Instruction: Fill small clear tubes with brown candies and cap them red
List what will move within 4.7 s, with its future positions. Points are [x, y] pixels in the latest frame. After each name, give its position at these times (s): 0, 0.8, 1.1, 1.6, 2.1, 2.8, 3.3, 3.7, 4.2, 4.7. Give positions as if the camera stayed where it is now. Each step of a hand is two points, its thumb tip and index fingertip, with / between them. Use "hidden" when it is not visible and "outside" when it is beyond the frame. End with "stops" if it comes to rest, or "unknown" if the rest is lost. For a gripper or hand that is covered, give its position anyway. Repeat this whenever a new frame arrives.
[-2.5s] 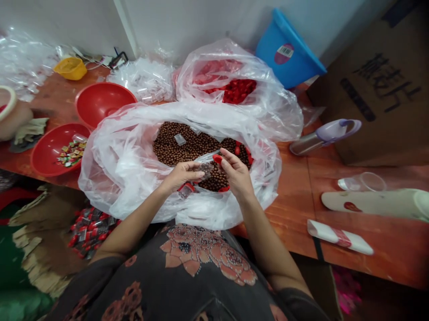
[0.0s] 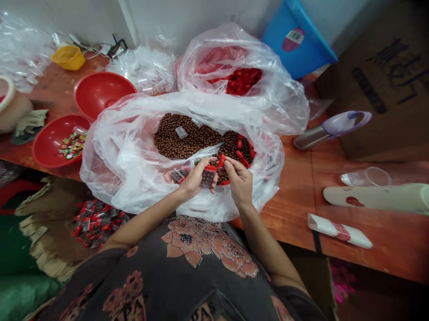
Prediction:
clear tubes of brown candies: [208, 177] [198, 178] [192, 173] [189, 177] [196, 171] [159, 180] hidden hidden hidden hidden
red caps: [221, 160] [201, 171] [197, 173] [192, 189] [201, 169] [166, 176] hidden hidden hidden hidden
red-capped candy tubes: [178, 176] [178, 176] [180, 174] [184, 177] [175, 175] [101, 231] hidden hidden hidden hidden
small clear tube: [181, 132] [181, 132] [181, 132] [181, 132] [181, 132] [181, 132] [181, 132] [182, 134] [175, 148] [200, 137]
left hand: [210, 159]/[220, 158] [197, 163]/[206, 164] [185, 178]/[178, 165] [185, 185]/[191, 170] [176, 168]/[170, 163] [94, 222]/[94, 224] [28, 210]/[37, 205] [171, 139]/[181, 136] [175, 148]/[175, 146] [206, 139]/[203, 137]
right hand: [226, 163]/[222, 157] [199, 193]/[202, 166] [203, 176]/[197, 165] [192, 191]/[190, 189] [196, 177]/[194, 172] [153, 191]/[157, 183] [94, 225]/[85, 201] [214, 168]/[207, 165] [236, 154]/[238, 142] [236, 155]/[233, 150]

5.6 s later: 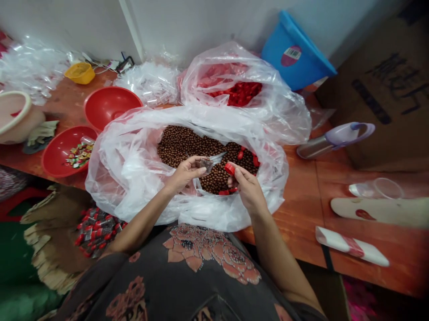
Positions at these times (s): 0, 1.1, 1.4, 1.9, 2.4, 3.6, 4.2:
small clear tube: [204, 165] [203, 178] [204, 185] [202, 187] [206, 190] [195, 188] [195, 188]
red caps: [230, 169] [210, 174] [207, 178] [212, 180] [207, 181] [197, 183] [197, 183]
small clear tube: hidden hidden hidden hidden hidden [181, 144] [206, 144]
left hand: [206, 169]/[206, 160] [208, 184]/[209, 174] [203, 170]/[213, 174] [202, 171]/[211, 167] [204, 167]/[216, 172] [183, 148]/[183, 143] [210, 146]/[208, 145]
right hand: [235, 168]/[228, 161] [205, 190]/[210, 168] [202, 194]/[206, 172] [218, 182]/[218, 171] [200, 198]/[206, 173] [220, 169]/[218, 163] [240, 156]/[236, 155]

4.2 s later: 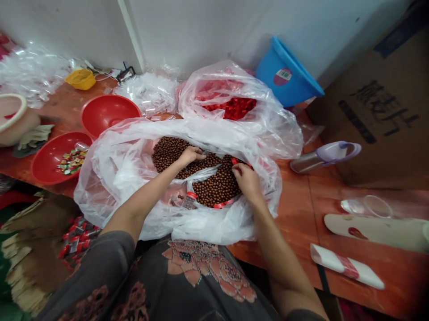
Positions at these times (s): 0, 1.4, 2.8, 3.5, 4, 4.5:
small clear tube: [202, 155] [208, 158] [209, 158] [205, 177] [201, 188] [203, 202]
red caps: [235, 161] [232, 185] [225, 189] [219, 177] [210, 182] [203, 192]
left hand: [206, 158]/[204, 157] [207, 164]/[207, 159] [207, 162]/[207, 158] [202, 186]/[204, 177] [204, 196]/[207, 186] [201, 181]/[211, 180]
right hand: [235, 169]/[231, 168] [228, 193]/[235, 176] [226, 192]/[224, 181] [222, 180]/[219, 170] [206, 197]/[208, 175] [196, 208]/[197, 188]

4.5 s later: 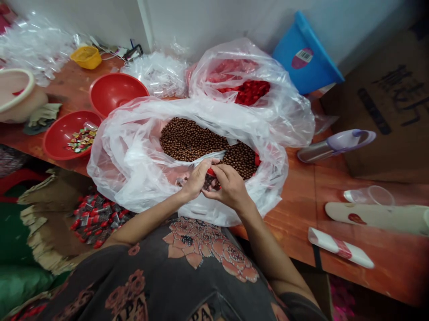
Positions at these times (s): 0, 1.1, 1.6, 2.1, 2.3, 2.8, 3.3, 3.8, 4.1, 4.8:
small clear tube: [210, 181] [209, 180] [197, 185] stops
red caps: [211, 171] [210, 172] [199, 179] stops
small clear tube: hidden hidden hidden hidden [185, 149] [204, 145] [213, 139] [209, 143] [219, 144] [213, 152]
red caps: hidden hidden hidden [229, 186] [224, 188] [225, 184] [220, 180] [228, 172] [231, 174] [233, 163]
left hand: [211, 159]/[220, 161] [212, 161]/[218, 160] [202, 138]/[204, 141] unknown
right hand: [204, 186]/[207, 166] [201, 187]/[208, 163] [193, 197]/[199, 174] [236, 177]/[233, 174] [232, 184]/[231, 179] [233, 188]/[228, 182] [226, 183]/[224, 182] [234, 177]/[226, 169] [236, 176]/[232, 170] [234, 166]/[233, 156]

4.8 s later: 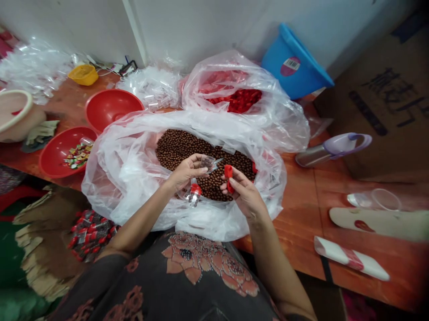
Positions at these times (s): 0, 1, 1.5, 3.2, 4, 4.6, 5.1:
small clear tube: [208, 164] [208, 182] [212, 183] [204, 191] [206, 191] [202, 194] [207, 191]
red caps: [229, 175] [216, 176] [217, 173] [207, 180] [207, 182] [207, 187] [208, 183]
left hand: [208, 170]/[208, 159] [210, 189]/[216, 178] [211, 183]/[218, 177] [204, 167]/[214, 167] unknown
right hand: [230, 179]/[229, 167] [220, 183]/[212, 169] [208, 194]/[211, 169] [205, 193]/[206, 177] [199, 196]/[206, 175] [196, 202]/[205, 182] [200, 199]/[208, 176]

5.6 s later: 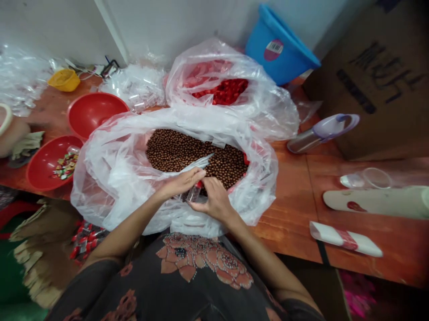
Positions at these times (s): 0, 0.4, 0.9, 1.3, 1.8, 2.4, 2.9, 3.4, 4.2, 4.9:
small clear tube: [196, 193] [187, 189] [187, 189] [187, 189] [187, 189] [187, 189] [187, 189] hidden hidden hidden
small clear tube: [219, 143] [220, 138] [180, 150] [189, 153] [202, 150] [199, 150] [200, 149] [201, 170] [204, 179] [201, 181]
red caps: [246, 160] [246, 160] [236, 155] [228, 162] [227, 162] [229, 161] [231, 163] [218, 166] [208, 171] [202, 172]
left hand: [205, 169]/[207, 175] [219, 146]/[225, 143] [184, 153]/[184, 145] [193, 153]/[186, 149] [202, 154]/[200, 151] [203, 154]/[201, 153] [201, 154]/[200, 148] [205, 179]/[208, 167] [206, 182]/[212, 175] [191, 157]/[212, 175]
right hand: [190, 200]/[195, 181] [204, 184]/[202, 172] [244, 161]/[244, 155] [235, 165]/[234, 158] [228, 167]/[229, 161] [225, 167]/[228, 164] [233, 165]/[237, 162] [225, 167]/[223, 159] [213, 169]/[208, 168] [200, 188]/[200, 168]

